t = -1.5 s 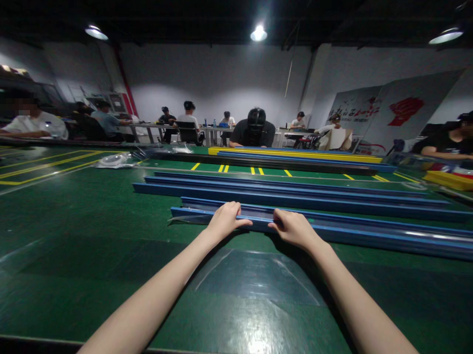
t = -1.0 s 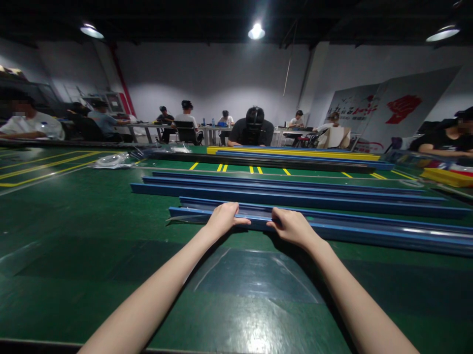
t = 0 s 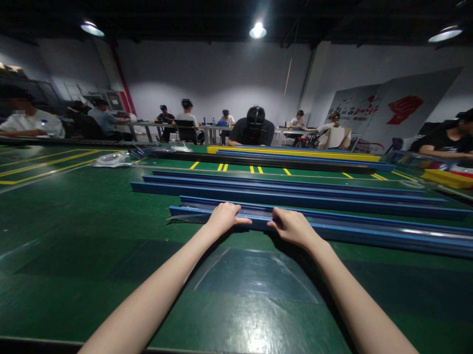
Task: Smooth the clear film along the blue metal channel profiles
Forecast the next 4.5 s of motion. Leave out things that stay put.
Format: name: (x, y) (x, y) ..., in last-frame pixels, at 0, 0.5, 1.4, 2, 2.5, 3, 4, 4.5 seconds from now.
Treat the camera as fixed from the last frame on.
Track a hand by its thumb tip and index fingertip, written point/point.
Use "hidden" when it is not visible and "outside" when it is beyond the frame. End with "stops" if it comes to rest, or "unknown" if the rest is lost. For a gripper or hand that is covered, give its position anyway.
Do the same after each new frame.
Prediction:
right hand: (270, 223)/(273, 222) (270, 223)/(273, 222) (270, 222)/(273, 222) (270, 223)/(273, 222) (270, 223)/(273, 222) (270, 223)/(273, 221) (260, 222)/(261, 221) (268, 221)/(269, 222)

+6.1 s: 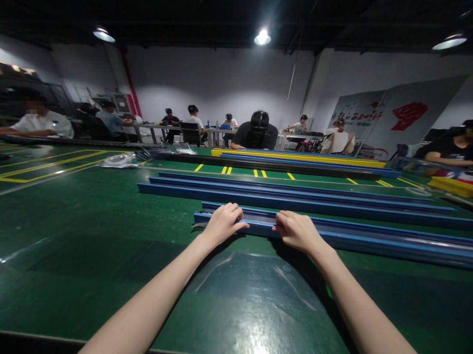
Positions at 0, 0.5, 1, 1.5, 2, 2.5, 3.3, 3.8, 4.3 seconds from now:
blue metal channel profile: (341, 234) (341, 235) (343, 236) (332, 233) stops
left hand: (249, 226)/(240, 221) (239, 227)/(233, 220) (227, 227)/(225, 220) (219, 225)/(220, 220) stops
right hand: (276, 226)/(280, 228) (276, 226)/(280, 228) (276, 227)/(280, 228) (269, 227)/(274, 228) (248, 227)/(253, 225) (244, 226)/(253, 227) (244, 225)/(251, 226) stops

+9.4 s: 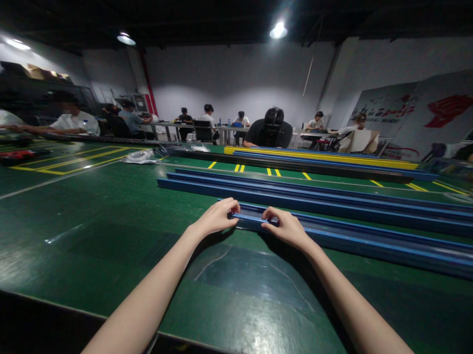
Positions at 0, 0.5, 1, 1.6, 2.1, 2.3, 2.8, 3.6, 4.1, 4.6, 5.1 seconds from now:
blue metal channel profile: (356, 241) (355, 240) (355, 240) (355, 240) (356, 240) (361, 240) (380, 245) (364, 240) (333, 233) (321, 229) (307, 226)
left hand: (235, 218)/(237, 215) (236, 218)/(237, 217) (236, 218)/(237, 217) (236, 219)/(236, 218) (241, 221)/(235, 218) (241, 221)/(235, 219) (245, 222)/(246, 221) (262, 224)/(256, 222) (226, 215)/(218, 213) (265, 224)/(267, 218) (258, 219)/(258, 219)
right hand: (264, 224)/(263, 221) (263, 224)/(262, 222) (262, 224)/(263, 224) (263, 224)/(263, 224) (263, 224)/(263, 223) (263, 225)/(262, 223) (292, 230)/(293, 229) (290, 230)/(297, 229) (302, 231)/(305, 230) (287, 224)/(290, 225) (294, 226)/(292, 224)

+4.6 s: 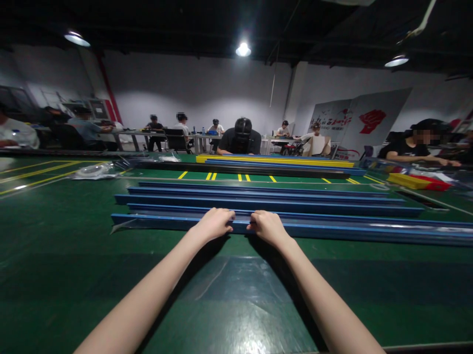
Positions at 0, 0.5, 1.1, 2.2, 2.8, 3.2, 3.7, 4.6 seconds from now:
blue metal channel profile: (277, 225) (267, 225) (248, 221) (252, 213) (249, 210) (245, 204) (244, 200) (238, 200)
blue metal channel profile: (273, 205) (273, 205) (273, 205) (273, 205) (273, 205) (273, 205) (273, 205) (263, 193)
left hand: (230, 228)/(232, 222) (223, 224)/(223, 224) (200, 221)/(197, 218) (230, 203)/(228, 202) (226, 199)/(226, 199) (223, 195)/(223, 194) (218, 192)/(219, 191) (230, 180)/(227, 188)
right hand: (249, 225)/(253, 225) (256, 226)/(254, 225) (284, 222)/(284, 223) (281, 209)/(283, 199) (276, 205)/(275, 200) (270, 200)/(270, 197) (266, 196)/(268, 196) (260, 181)/(264, 190)

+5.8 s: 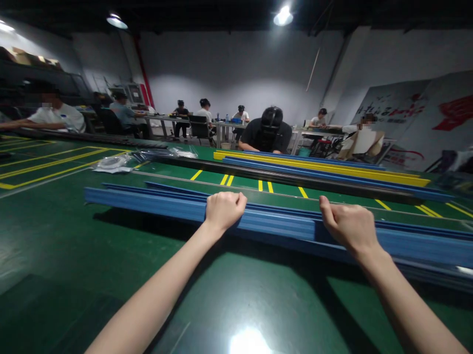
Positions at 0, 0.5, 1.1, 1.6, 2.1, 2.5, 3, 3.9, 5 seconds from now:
blue metal channel profile: (292, 226) (275, 260) (274, 262) (270, 258) (256, 251) (241, 245) (216, 235) (205, 235) (181, 226)
left hand: (240, 193)/(237, 204) (218, 243)/(214, 253) (211, 248)/(208, 255) (270, 276)/(263, 269) (292, 282)/(277, 272) (246, 259)/(244, 252) (212, 244)/(214, 238) (283, 276)/(276, 273) (233, 247)/(230, 245)
right hand: (317, 200)/(328, 223) (306, 265)/(310, 282) (298, 276)/(300, 291) (340, 279)/(336, 286) (342, 284)/(336, 288) (330, 280)/(325, 279) (347, 280)/(347, 286) (322, 284)/(320, 293) (358, 285)/(355, 290)

